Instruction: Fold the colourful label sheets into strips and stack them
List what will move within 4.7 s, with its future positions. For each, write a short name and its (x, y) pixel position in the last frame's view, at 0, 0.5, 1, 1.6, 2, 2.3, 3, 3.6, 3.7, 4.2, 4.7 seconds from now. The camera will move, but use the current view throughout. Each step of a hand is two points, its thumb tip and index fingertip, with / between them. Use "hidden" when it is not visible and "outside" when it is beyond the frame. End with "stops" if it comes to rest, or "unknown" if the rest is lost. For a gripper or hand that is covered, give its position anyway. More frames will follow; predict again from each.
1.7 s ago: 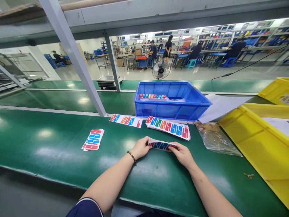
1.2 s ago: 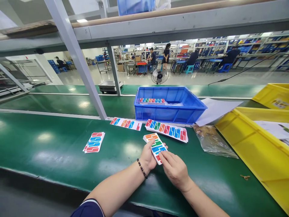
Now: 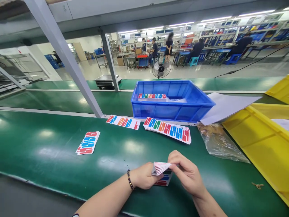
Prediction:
bundle of folded colourful label sheets: (163, 173) (162, 180) (161, 183) (162, 177) (159, 173) (158, 168) (86, 140) (83, 126) (84, 129) (91, 136) (90, 137)
right hand: (171, 164)/(169, 170) (168, 167)/(164, 171) (166, 168)/(161, 172) (172, 164)/(170, 155) (171, 155)/(170, 158) (162, 158)/(160, 159) (163, 151)/(162, 151) (162, 152)/(162, 152) (162, 153)/(162, 153) (162, 153)/(161, 154) (161, 154)/(161, 155)

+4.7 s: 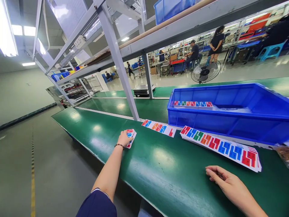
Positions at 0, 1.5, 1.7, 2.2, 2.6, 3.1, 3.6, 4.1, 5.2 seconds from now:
bundle of folded colourful label sheets: (130, 134) (144, 137) (129, 134) (130, 135) (130, 135) (145, 177) (158, 176) (171, 177) (174, 175)
small stack of folded label sheets: (130, 143) (130, 143) (130, 143) (130, 143) (129, 140) (148, 182) hidden hidden hidden
left hand: (132, 138)/(128, 133) (143, 136)/(141, 133) (128, 132)/(126, 130) (136, 140)/(130, 135) (132, 139)/(128, 130) (144, 200)/(144, 170) (151, 177)/(156, 181) (160, 177)/(158, 163) (161, 174)/(162, 171)
right hand: (206, 170)/(205, 172) (203, 171)/(203, 175) (201, 171)/(200, 175) (202, 172)/(201, 176) (202, 171)/(201, 175) (199, 173)/(199, 176) (183, 194)/(179, 162) (177, 183)/(179, 164) (188, 183)/(185, 161)

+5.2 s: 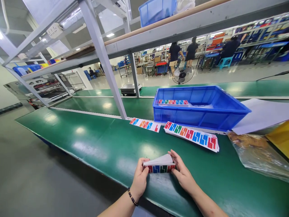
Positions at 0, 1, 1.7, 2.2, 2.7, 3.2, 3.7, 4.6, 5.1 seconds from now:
bundle of folded colourful label sheets: (159, 165) (160, 165) (132, 146) (112, 141) stops
bunch of long colourful label sheets: hidden hidden (191, 135) (186, 133) (189, 134) (183, 170) (182, 162) (183, 167) (177, 164)
left hand: (149, 166)/(149, 163) (151, 168)/(151, 164) (128, 148)/(124, 149) (108, 142)/(101, 139) (144, 139)/(144, 137) (171, 143)/(186, 158) (181, 152)/(178, 155) (177, 149)/(180, 154) (175, 146)/(173, 150)
right hand: (171, 169)/(168, 151) (170, 169)/(168, 151) (177, 158)/(174, 153) (197, 144)/(194, 134) (199, 136)/(195, 136) (206, 156)/(194, 151) (189, 148)/(186, 148) (194, 151)/(194, 147) (198, 152)/(197, 155)

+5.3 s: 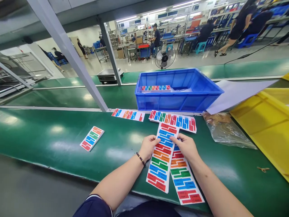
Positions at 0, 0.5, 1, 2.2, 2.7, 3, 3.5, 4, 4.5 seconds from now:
bunch of long colourful label sheets: (163, 157) (165, 159) (169, 155) (155, 143) (157, 142) (157, 145) (167, 153) (160, 158) (163, 159)
left hand: (162, 138)/(158, 141) (159, 136)/(160, 140) (156, 133)/(155, 136) (148, 129)/(148, 131) (148, 128)/(148, 130) (149, 129)/(148, 130) (153, 133)/(151, 137) (158, 137)/(153, 140) (154, 133)/(151, 138)
right hand: (171, 137)/(173, 140) (172, 138)/(170, 139) (177, 137)/(177, 136) (261, 161)/(244, 161) (199, 133)/(198, 135) (185, 132)/(187, 133) (175, 142)/(179, 146) (170, 142)/(174, 146) (171, 141)/(172, 141)

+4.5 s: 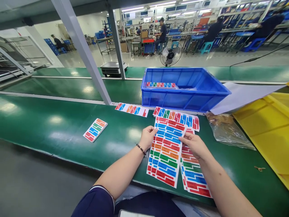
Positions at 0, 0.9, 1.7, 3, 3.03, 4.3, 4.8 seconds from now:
bunch of long colourful label sheets: (169, 153) (160, 150) (167, 153) (170, 152) (173, 152) (191, 168) (187, 163)
left hand: (160, 128)/(155, 133) (159, 128)/(155, 131) (159, 129)/(155, 132) (156, 126)/(152, 130) (156, 126)/(152, 130) (173, 152)/(174, 138) (161, 135)/(158, 134)
right hand: (176, 137)/(176, 137) (188, 137)/(191, 133) (175, 137)/(178, 139) (185, 138)/(182, 134) (186, 138)/(183, 134) (184, 144)/(175, 130) (196, 158)/(186, 142)

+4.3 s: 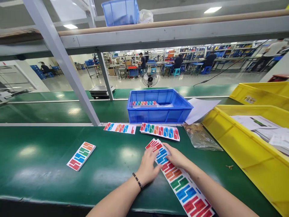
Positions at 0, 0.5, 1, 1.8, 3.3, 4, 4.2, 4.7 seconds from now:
bunch of long colourful label sheets: (177, 179) (173, 175) (177, 171) (171, 161) (171, 162) (163, 194) (151, 195) (150, 157)
left hand: (160, 165)/(159, 151) (148, 150)/(145, 149) (147, 150)/(145, 149) (149, 153)/(148, 153) (146, 154)/(146, 154) (142, 159)/(141, 158) (149, 162)/(149, 161) (146, 144)/(153, 147)
right hand: (169, 156)/(160, 143) (179, 167)/(169, 153) (199, 184)/(197, 183) (192, 171)/(193, 166) (193, 168)/(193, 173) (187, 180)/(187, 182) (160, 172)/(161, 173) (157, 153)/(159, 156)

